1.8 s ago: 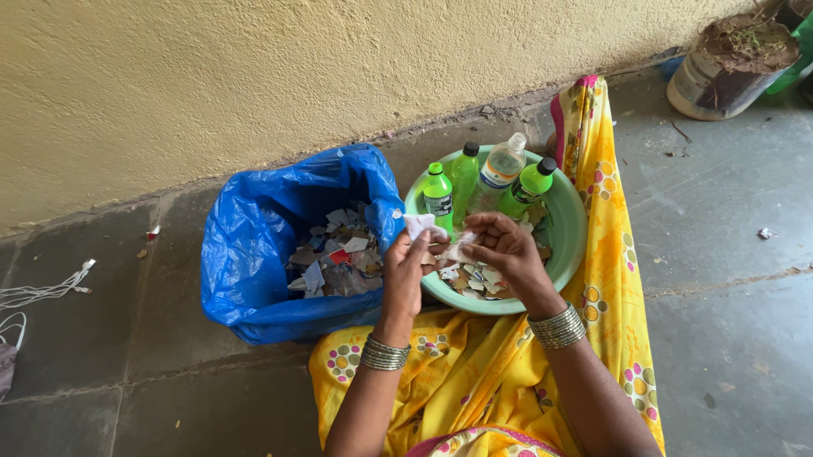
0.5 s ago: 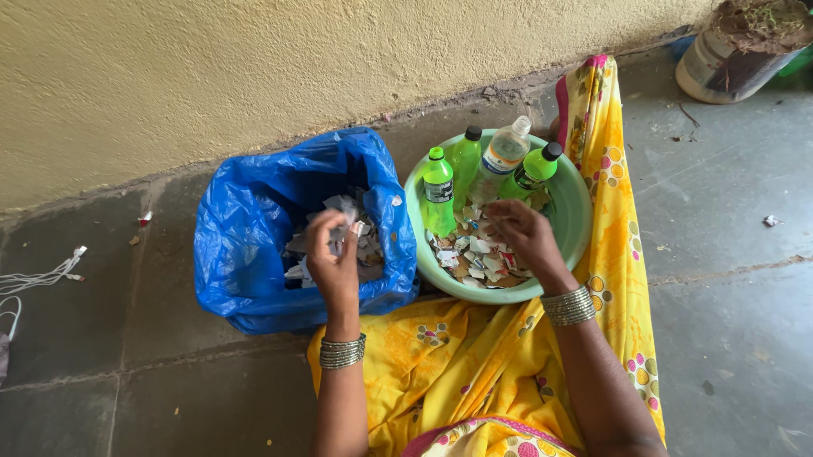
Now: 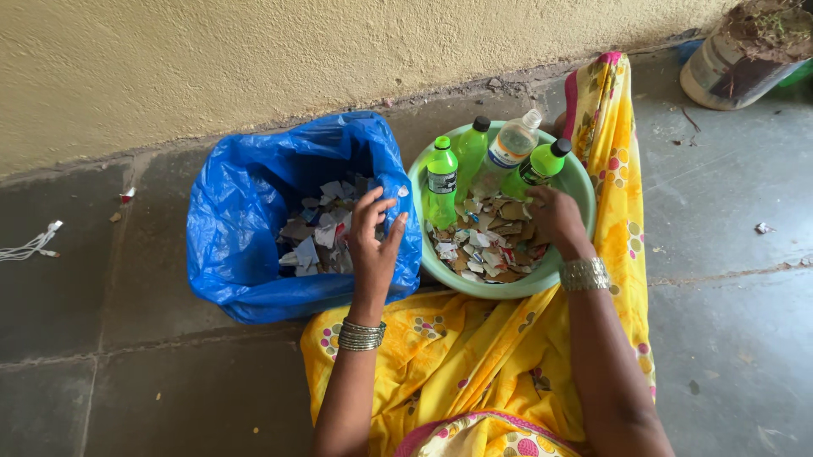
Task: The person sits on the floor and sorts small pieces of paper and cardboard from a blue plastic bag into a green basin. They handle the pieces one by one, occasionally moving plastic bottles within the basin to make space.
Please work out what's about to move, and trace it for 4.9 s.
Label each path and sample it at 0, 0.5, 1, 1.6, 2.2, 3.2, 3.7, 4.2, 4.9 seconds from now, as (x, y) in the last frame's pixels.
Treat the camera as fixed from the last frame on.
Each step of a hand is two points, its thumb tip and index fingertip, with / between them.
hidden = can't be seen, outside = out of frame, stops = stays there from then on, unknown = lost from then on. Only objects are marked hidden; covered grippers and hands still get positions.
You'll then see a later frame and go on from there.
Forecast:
square brown cardboard piece: hidden hidden (477, 220) (490, 222) (479, 230) (479, 233) (463, 252) (460, 252) (462, 242)
jagged tan cardboard piece: hidden hidden (485, 190) (496, 196) (479, 195) (332, 228) hidden hidden hidden
white paper scrap with pink marks: hidden hidden (499, 185) (512, 185) (509, 194) (500, 197) (470, 221) (415, 222) (407, 234)
left hand: (405, 214)/(393, 201) (402, 212)/(397, 205) (433, 226)/(418, 222) (465, 223)/(455, 219) (448, 204)/(448, 199) (297, 217)/(283, 215) (468, 226)/(455, 208) (404, 203)/(410, 203) (390, 210)/(396, 197)
right hand: (531, 205)/(528, 190) (492, 219)/(492, 213) (496, 219)/(487, 212) (499, 224)/(492, 204) (494, 232)/(492, 214) (501, 230)/(500, 216) (482, 250)/(476, 237) (479, 249)/(471, 238) (482, 241)/(479, 229)

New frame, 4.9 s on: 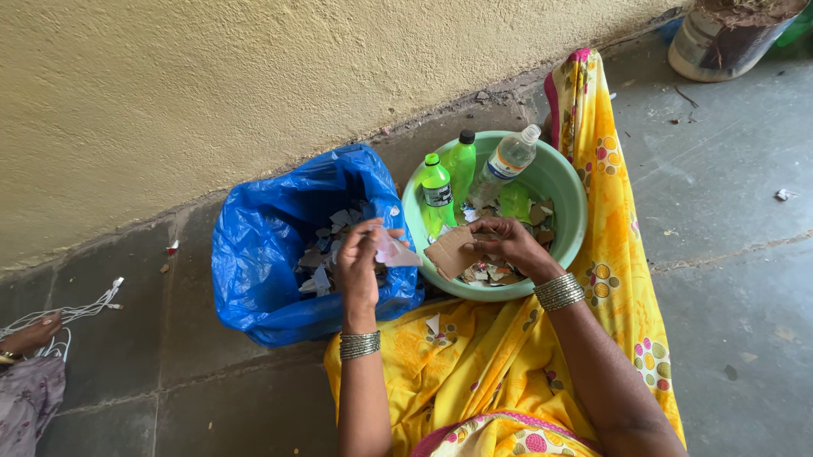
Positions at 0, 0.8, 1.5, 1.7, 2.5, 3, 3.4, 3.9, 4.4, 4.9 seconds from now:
square brown cardboard piece: (452, 251) (438, 268) (458, 250) (460, 249) (471, 240) (471, 240) (470, 244) (458, 255) (451, 264) (451, 255)
white paper scrap with pink marks: (394, 251) (413, 248) (358, 244) hidden hidden hidden hidden hidden hidden hidden
triangular white paper piece: hidden (421, 259) (449, 233) (451, 232) (462, 220) (464, 222) (460, 226) (447, 236) (433, 249) (335, 264)
small pale triangular scrap: (433, 324) (433, 324) (433, 324) (433, 324) (435, 319) (437, 316) (354, 256) (355, 247) (356, 238) (356, 238)
left hand: (374, 231)/(380, 219) (410, 239)/(412, 228) (340, 235)/(333, 223) (346, 235)/(323, 220) (444, 320)/(440, 310) (436, 310)/(438, 304) (345, 261)/(339, 243) (393, 246)/(387, 241) (420, 234)/(418, 233) (327, 245)/(304, 233)
right hand: (471, 248)/(468, 236) (437, 266)/(442, 250) (465, 245)/(467, 232) (469, 243)/(469, 231) (479, 233)/(481, 219) (479, 233)/(481, 219) (476, 238)/(478, 223) (464, 248)/(465, 234) (459, 262)/(460, 243) (462, 254)/(465, 236)

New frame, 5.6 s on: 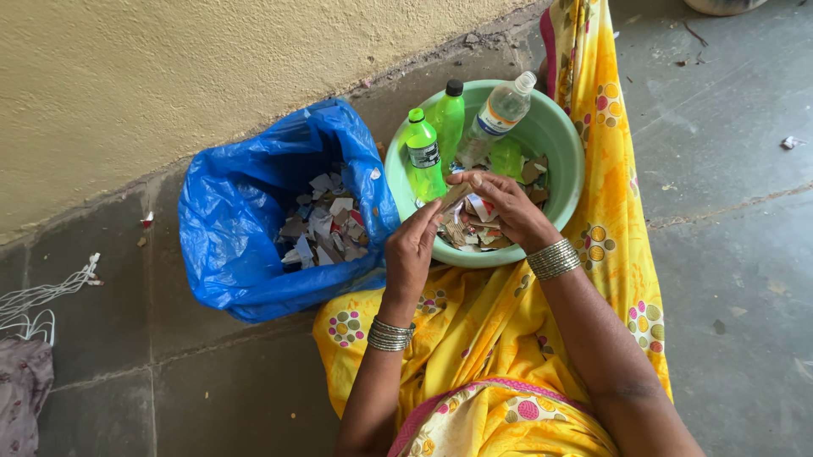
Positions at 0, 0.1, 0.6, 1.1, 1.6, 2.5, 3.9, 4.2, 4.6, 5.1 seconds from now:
square brown cardboard piece: (452, 197) (452, 200) (448, 199) (389, 191) (306, 223) hidden hidden hidden hidden hidden
flat white paper scrap: hidden hidden (455, 208) (458, 205) (452, 204) (443, 202) (324, 211) (327, 201) stops
small crumpled white scrap: hidden hidden hidden hidden hidden (453, 223) (456, 226) (456, 225) (448, 221) (430, 217)
left hand: (439, 220)/(438, 198) (435, 219)/(435, 197) (432, 218)/(432, 198) (362, 214)/(375, 201) (399, 225)/(379, 196) (427, 215)/(429, 204) (362, 214)/(342, 193) (449, 244)/(450, 233) (438, 238)/(433, 222) (416, 221)/(413, 222)
right hand: (474, 181)/(453, 182) (469, 186)/(452, 181) (459, 205)/(447, 184) (457, 203)/(447, 183) (458, 199)/(444, 179) (454, 212)/(444, 189) (452, 212)/(439, 191) (453, 211)/(440, 192) (453, 207)/(439, 198) (455, 207)/(443, 203)

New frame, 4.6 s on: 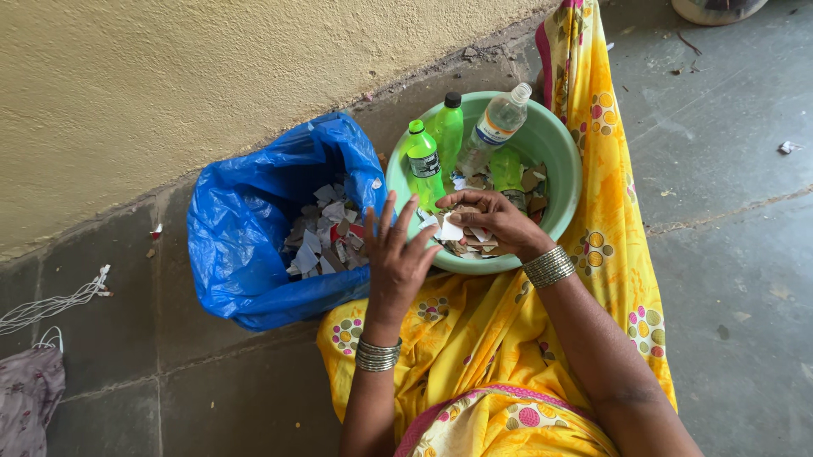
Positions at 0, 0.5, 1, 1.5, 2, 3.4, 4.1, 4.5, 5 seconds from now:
small crumpled white scrap: (450, 230) (432, 226) (360, 212) (329, 223) hidden hidden hidden hidden hidden
red and white paper scrap: hidden hidden (483, 232) (480, 232) (474, 239) (317, 223) hidden hidden hidden
small tan cardboard scrap: hidden hidden hidden hidden hidden (469, 236) (466, 234) (448, 221) (436, 225)
left hand: (439, 246)/(435, 230) (418, 229)/(415, 231) (346, 224)/(346, 221) (446, 240)/(445, 223) (403, 227)/(403, 230) (328, 226)/(312, 215) (469, 257)/(458, 244) (449, 239)/(446, 228) (448, 232)/(432, 212)
right hand: (454, 216)/(441, 207) (456, 216)/(444, 212) (458, 214)/(449, 209) (467, 186)/(438, 203) (458, 197)/(433, 218) (465, 185)/(435, 214) (465, 199)/(446, 209) (458, 218)/(438, 209) (449, 239)/(432, 202)

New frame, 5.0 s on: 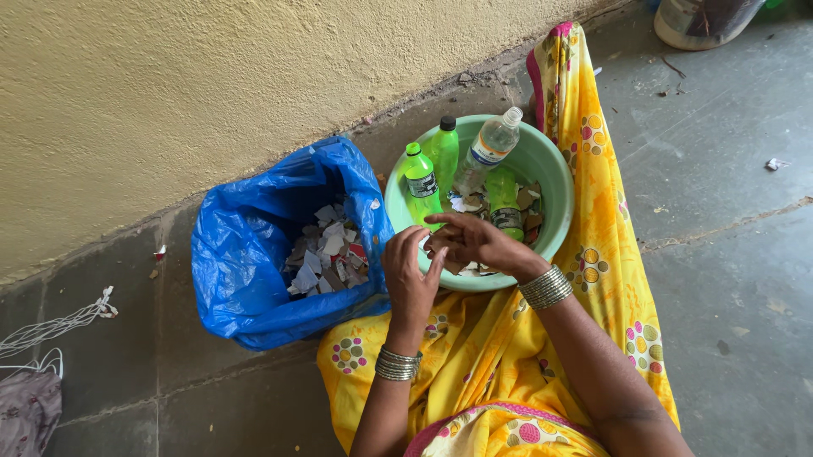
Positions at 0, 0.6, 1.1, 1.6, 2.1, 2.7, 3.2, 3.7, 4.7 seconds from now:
small tan cardboard scrap: (432, 241) (344, 238) hidden hidden hidden hidden hidden hidden hidden
small brown cardboard scrap: (453, 260) (451, 257) (447, 262) (446, 249) (417, 237) hidden hidden hidden hidden
ridged brown cardboard piece: hidden hidden hidden hidden hidden hidden hidden (414, 226) (336, 222)
left hand: (444, 248)/(428, 229) (347, 239)/(336, 233) (443, 254)/(434, 250) (351, 242)/(329, 238) (417, 246)/(407, 255) (356, 242)/(340, 236) (367, 232)/(356, 226) (408, 250)/(391, 245) (326, 240)/(330, 228)
right hand: (445, 255)/(427, 219) (444, 256)/(428, 205) (444, 266)/(430, 205) (444, 250)/(427, 200) (454, 225)/(442, 188) (451, 254)/(441, 237) (445, 263)/(439, 251) (424, 236)/(418, 230) (422, 205)/(421, 196)

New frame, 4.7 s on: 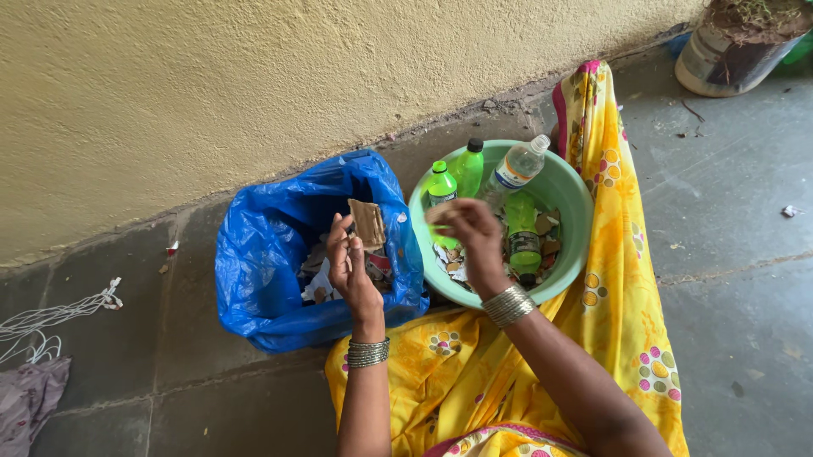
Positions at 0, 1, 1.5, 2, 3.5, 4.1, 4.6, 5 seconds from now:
ridged brown cardboard piece: (367, 223) (359, 254) hidden hidden hidden hidden hidden hidden
wide brown cardboard piece: hidden hidden hidden hidden (460, 240) (422, 231) (356, 222) hidden
corrugated cardboard strip: hidden hidden hidden hidden (454, 250) (469, 242) (466, 245) (453, 242)
bunch of paper and cardboard scraps: hidden hidden hidden hidden (483, 222) (501, 214) stops
left hand: (356, 240)/(361, 229) (342, 240)/(341, 236) (347, 238)/(350, 235) (353, 238)/(356, 237) (435, 249)/(442, 235) (395, 232)/(402, 239) (343, 235)/(327, 222) (438, 257)/(428, 252)
right hand: (448, 215)/(448, 207) (454, 253)/(451, 246) (464, 272)/(467, 245) (486, 282)/(483, 269) (476, 240)/(467, 227) (494, 230)/(487, 215) (490, 231)/(484, 219) (483, 231)/(477, 219)

